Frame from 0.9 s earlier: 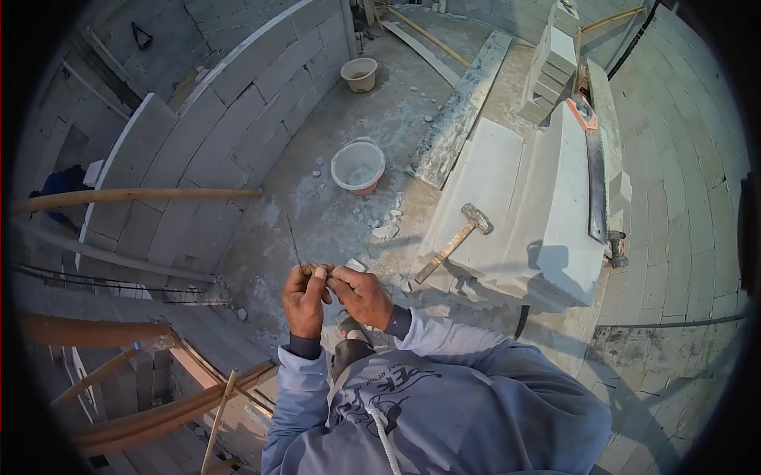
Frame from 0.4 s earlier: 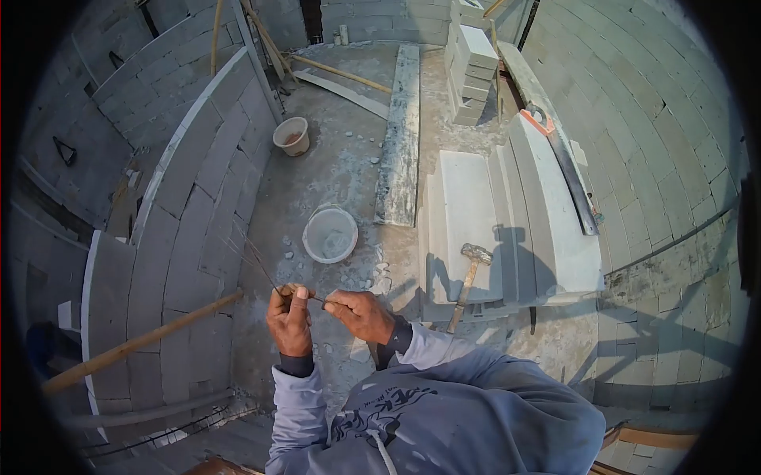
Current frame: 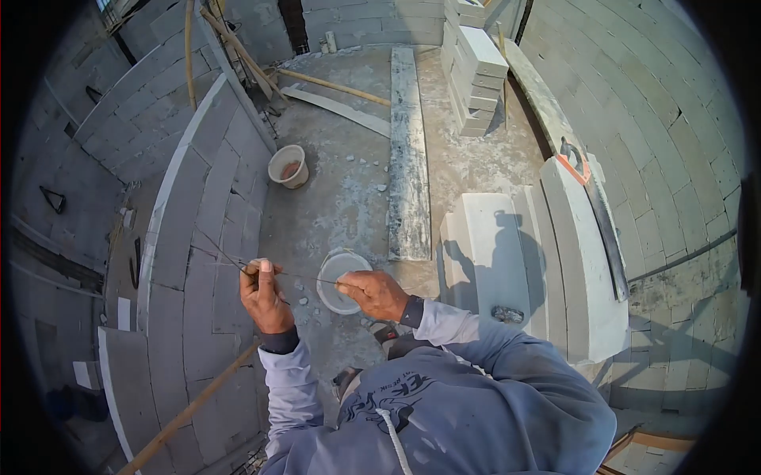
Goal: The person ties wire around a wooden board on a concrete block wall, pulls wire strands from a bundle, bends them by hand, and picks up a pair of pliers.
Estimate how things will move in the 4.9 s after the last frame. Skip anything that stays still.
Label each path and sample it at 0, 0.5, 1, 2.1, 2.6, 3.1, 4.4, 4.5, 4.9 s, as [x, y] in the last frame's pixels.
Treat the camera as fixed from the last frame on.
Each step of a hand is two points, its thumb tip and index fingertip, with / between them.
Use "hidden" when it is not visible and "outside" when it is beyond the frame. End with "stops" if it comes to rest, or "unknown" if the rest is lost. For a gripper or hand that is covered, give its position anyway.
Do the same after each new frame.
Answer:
bundle of thin wire strands: [262, 272] [341, 147] [344, 47] [434, 7] [436, 1] outside [602, 77] [621, 93] [684, 182]
metal pincer pliers: hidden hidden [469, 0] [469, 0] [469, 0] [475, 4] [568, 117] [580, 132] [625, 176]
left hand: [265, 259]/[270, 262] [344, 131]/[349, 139] [346, 42]/[348, 48] [435, 6]/[436, 9] [437, 0]/[438, 3] outside [605, 75]/[604, 80] [624, 93]/[623, 98] [687, 182]/[684, 187]
right hand: [344, 289]/[343, 286] [407, 222]/[413, 229] [427, 134]/[435, 135] outside [467, 4]/[471, 3] [474, 4]/[480, 7] [572, 117]/[570, 118] [585, 133]/[582, 134] [630, 177]/[626, 180]

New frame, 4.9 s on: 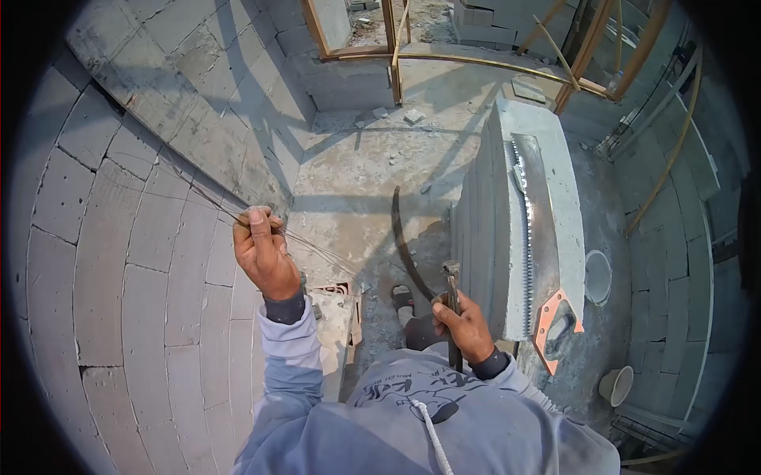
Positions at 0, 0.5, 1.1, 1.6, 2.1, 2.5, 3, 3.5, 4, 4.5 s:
bundle of thin wire strands: [254, 223] [367, 67] [435, 8] outside outside outside outside outside outside outside
metal pincer pliers: [453, 309] [449, 146] [453, 67] [518, 16] [535, 33] outside outside outside outside outside
left hand: [251, 213]/[264, 212] [373, 64]/[376, 71] [440, 8]/[439, 13] outside outside outside outside outside outside outside
right hand: [436, 306]/[437, 307] [439, 137]/[440, 145] [449, 61]/[449, 66] [514, 15]/[514, 17] [533, 29]/[532, 32] outside outside outside outside outside

